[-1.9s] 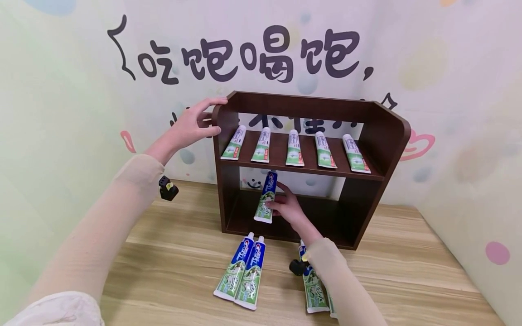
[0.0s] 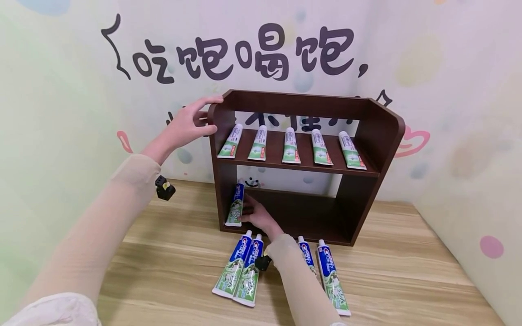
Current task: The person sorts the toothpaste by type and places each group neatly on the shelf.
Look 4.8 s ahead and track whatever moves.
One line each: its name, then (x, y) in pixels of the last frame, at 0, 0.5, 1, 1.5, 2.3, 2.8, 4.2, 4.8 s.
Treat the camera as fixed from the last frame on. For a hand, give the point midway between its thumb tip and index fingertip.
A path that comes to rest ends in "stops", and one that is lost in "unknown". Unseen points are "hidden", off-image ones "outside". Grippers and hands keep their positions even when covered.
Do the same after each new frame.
right hand: (240, 205) (239, 206) (240, 209) (240, 211) (240, 212) (240, 211) (259, 204) (268, 207)

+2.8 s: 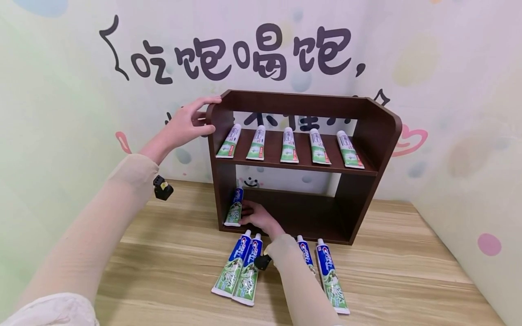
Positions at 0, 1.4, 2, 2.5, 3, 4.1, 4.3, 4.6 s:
right hand: (239, 211) (257, 204) (267, 207) (290, 211) (306, 220) (321, 235) (324, 238) (327, 242)

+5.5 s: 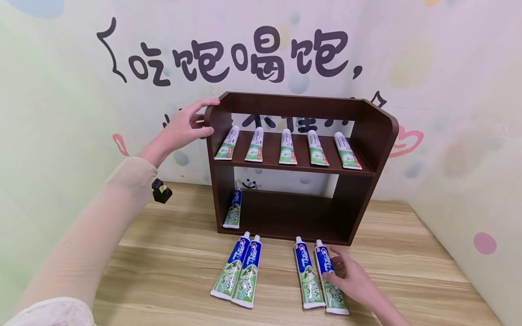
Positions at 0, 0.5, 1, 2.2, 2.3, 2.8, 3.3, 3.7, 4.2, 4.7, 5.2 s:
blue and green toothpaste tube: (329, 277) (329, 278) (328, 279) (327, 261) (325, 258) (311, 243) (294, 227) (287, 217) (279, 208) (271, 201) (266, 199)
right hand: (325, 261) (322, 264) (321, 265) (323, 250) (321, 246) (310, 237) (293, 219) (287, 211) (279, 201) (271, 195) (270, 189)

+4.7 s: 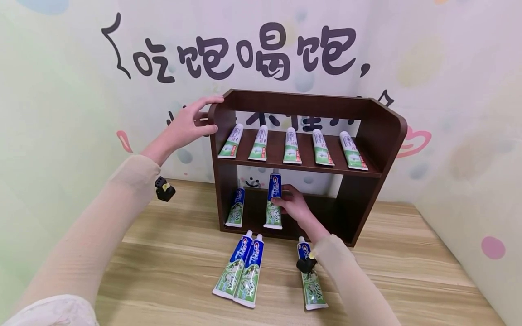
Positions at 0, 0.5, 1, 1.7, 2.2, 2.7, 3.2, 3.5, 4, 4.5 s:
blue and green toothpaste tube: (274, 200) (270, 198) (267, 200) (261, 204) (261, 206) stops
right hand: (274, 194) (273, 188) (269, 191) (262, 196) (264, 197) (261, 198) (260, 201) stops

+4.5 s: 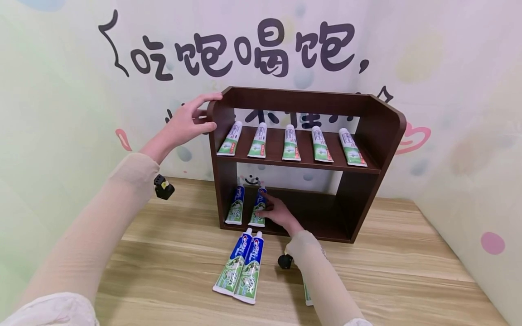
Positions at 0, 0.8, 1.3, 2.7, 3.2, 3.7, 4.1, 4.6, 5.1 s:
right hand: (258, 202) (257, 202) (259, 202) (262, 195) (272, 192) (283, 196) (291, 203) (299, 215) (304, 226)

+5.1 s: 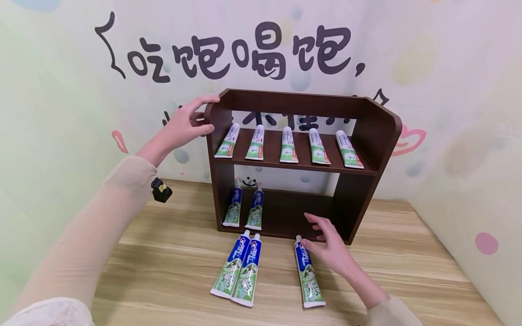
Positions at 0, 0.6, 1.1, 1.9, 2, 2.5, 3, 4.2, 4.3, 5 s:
blue and green toothpaste tube: (308, 272) (308, 272) (308, 272) (306, 272) (305, 272) (304, 272) (303, 272) (292, 235) (292, 231) (286, 212)
right hand: (302, 228) (307, 243) (306, 253) (299, 257) (299, 257) (295, 257) (295, 257) (291, 221) (291, 218) (287, 199)

